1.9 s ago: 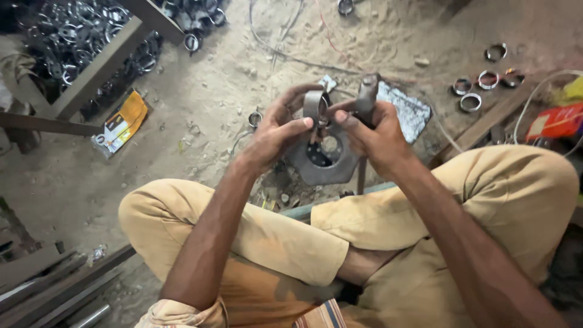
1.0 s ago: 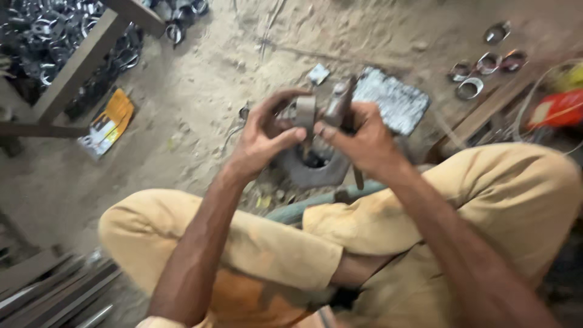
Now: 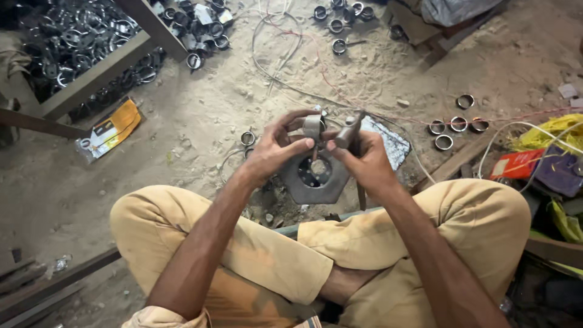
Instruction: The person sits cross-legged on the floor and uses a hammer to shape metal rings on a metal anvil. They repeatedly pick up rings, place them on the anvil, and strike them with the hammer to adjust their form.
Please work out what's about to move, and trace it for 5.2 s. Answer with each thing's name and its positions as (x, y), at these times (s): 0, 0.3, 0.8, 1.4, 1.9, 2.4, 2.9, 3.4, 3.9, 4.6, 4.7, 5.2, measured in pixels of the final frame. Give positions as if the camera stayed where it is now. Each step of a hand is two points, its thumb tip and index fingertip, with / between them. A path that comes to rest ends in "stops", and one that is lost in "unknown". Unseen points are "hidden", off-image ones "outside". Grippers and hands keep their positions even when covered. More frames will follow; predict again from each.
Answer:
ball-peen hammer: (351, 132) (352, 132) (348, 131) (334, 134) (333, 135) (354, 118) (349, 113) (329, 130) (324, 130) (315, 138) (313, 139) (320, 130)
metal ring with pin: (313, 127) (311, 127) (316, 131) (317, 134) (314, 137) (293, 120) (299, 135) (294, 149) (299, 146) (305, 149) (301, 150) (305, 143)
left hand: (313, 143)/(318, 113) (311, 140)/(314, 112) (314, 147)/(318, 116) (316, 153)/(319, 121) (311, 148)/(317, 124) (292, 120)/(286, 108) (298, 128)/(301, 129) (298, 134)/(301, 140) (302, 136)/(303, 140) (305, 139)/(308, 143) (297, 142)/(301, 144) (306, 129)/(310, 131)
right hand: (329, 146)/(325, 138) (327, 149)/(323, 136) (327, 147)/(326, 143) (327, 148)/(324, 145) (335, 144)/(328, 133) (345, 129)/(350, 123) (349, 124)/(353, 120) (334, 140)/(330, 114) (326, 143)/(321, 118) (332, 150)/(321, 120) (330, 150)/(320, 122) (335, 144)/(328, 110)

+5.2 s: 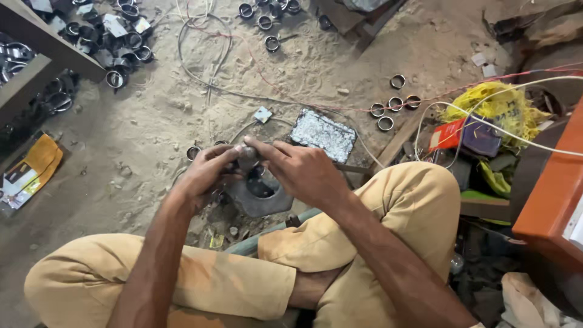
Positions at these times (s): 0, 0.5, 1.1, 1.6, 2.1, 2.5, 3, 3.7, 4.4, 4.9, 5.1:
ball-peen hammer: (247, 156) (234, 159) (238, 152) (237, 152) (238, 155) (236, 152) (239, 152) (240, 152) (238, 155) stops
metal ring with pin: (240, 165) (227, 168) stops
left hand: (237, 151)/(244, 151) (221, 153)/(228, 152) (223, 154)/(229, 154) (224, 152)/(231, 151) (221, 153)/(225, 149) (221, 154)/(226, 151) (221, 154)/(226, 152) (222, 155)/(227, 152) (220, 156)/(224, 151) stops
right hand: (265, 166)/(249, 135) (248, 169)/(232, 138) (249, 166)/(236, 134) (251, 165)/(239, 135) (250, 167)/(238, 136) (249, 166)/(238, 136) (249, 164)/(240, 131) (252, 165)/(243, 133) (249, 168)/(239, 136) stops

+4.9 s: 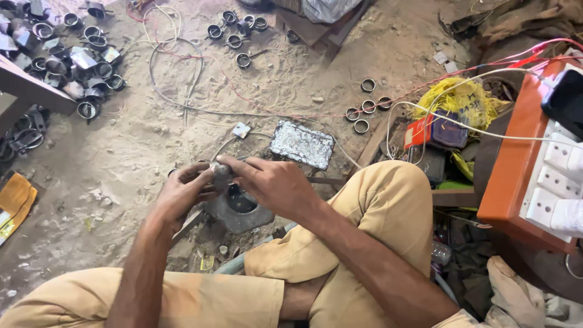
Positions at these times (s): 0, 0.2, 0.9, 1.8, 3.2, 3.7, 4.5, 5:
ball-peen hammer: (221, 172) (220, 171) (220, 173) (219, 177) (239, 150) (227, 165) (236, 167) (223, 165)
metal ring with pin: (219, 181) (218, 180) (217, 181) (223, 180) (196, 158) (201, 163) (212, 179) (207, 176)
left hand: (210, 173)/(212, 166) (210, 173)/(212, 165) (209, 171)/(212, 166) (217, 173)/(219, 170) (191, 171)/(191, 141) (207, 170)/(200, 148) (213, 192)/(209, 163) (213, 190)/(209, 162)
right hand: (235, 184)/(220, 154) (235, 184)/(219, 154) (232, 184)/(217, 154) (234, 183)/(215, 160) (243, 157)/(234, 136) (233, 170)/(218, 149) (239, 175)/(235, 158) (232, 173)/(220, 152)

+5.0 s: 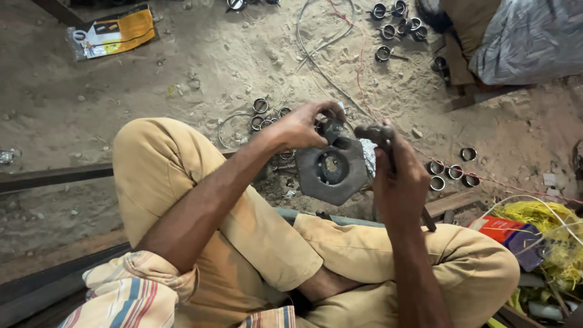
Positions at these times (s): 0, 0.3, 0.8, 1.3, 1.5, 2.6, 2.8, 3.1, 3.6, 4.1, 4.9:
ball-peen hammer: (381, 137) (409, 164) (416, 174) (401, 134) (388, 136) (377, 142) (376, 138) (374, 138) (379, 135) (368, 139) (362, 141)
metal ring with pin: (331, 129) (331, 131) (331, 131) (337, 120) (332, 99) (333, 115) (328, 125) (330, 126) (333, 144) (342, 146) (346, 146)
left hand: (325, 145)/(342, 120) (324, 146)/(342, 121) (323, 147)/(342, 122) (334, 134)/(346, 104) (322, 97)/(349, 81) (330, 108)/(339, 116) (333, 119)/(329, 119) (335, 123)/(327, 120) (341, 136)/(331, 133) (341, 158)/(343, 137) (349, 155)/(350, 130)
right hand: (381, 149)/(392, 125) (401, 168)/(432, 160) (408, 180)/(439, 178) (398, 144)/(408, 122) (386, 146)/(397, 122) (374, 153)/(383, 128) (374, 152)/(384, 128) (374, 152)/(382, 129) (378, 150)/(388, 126) (373, 155)/(381, 130) (369, 158)/(377, 130)

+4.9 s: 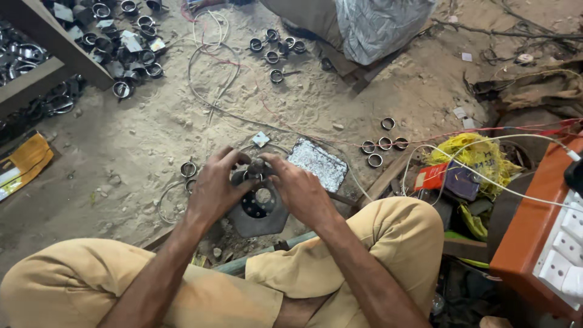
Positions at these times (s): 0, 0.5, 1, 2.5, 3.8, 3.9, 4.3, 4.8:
ball-peen hammer: (258, 168) (262, 163) (265, 163) (263, 167) (264, 164) (263, 166) (270, 166) (274, 159)
right hand: (272, 178)/(264, 153) (274, 176)/(267, 152) (277, 176)/(270, 152) (275, 177)/(270, 156) (278, 176)/(271, 154) (277, 177)/(270, 155) (281, 174)/(280, 155) (279, 171)/(280, 154)

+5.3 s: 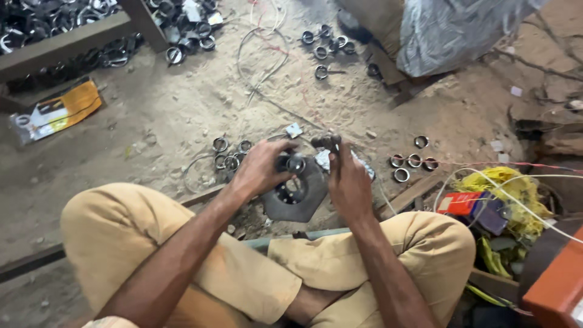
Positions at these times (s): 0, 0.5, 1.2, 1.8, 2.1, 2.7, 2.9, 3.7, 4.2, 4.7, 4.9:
ball-peen hammer: (329, 144) (329, 141) (344, 144) (335, 146) (325, 144) (318, 152) (308, 158) stops
metal ring with pin: (295, 163) (300, 162) (311, 162) (307, 163) (292, 158) stops
left hand: (293, 175)/(295, 148) (295, 175)/(303, 150) (305, 178)/(315, 151) (305, 178)/(308, 147) (289, 171)/(292, 145) (295, 173)/(293, 147) (294, 175)/(293, 146) (293, 176)/(293, 146) stops
right hand: (331, 154)/(336, 138) (332, 156)/(337, 133) (320, 161)/(331, 148) (312, 162)/(323, 149) (327, 152)/(329, 146) (324, 161)/(327, 149) (318, 166)/(322, 156) stops

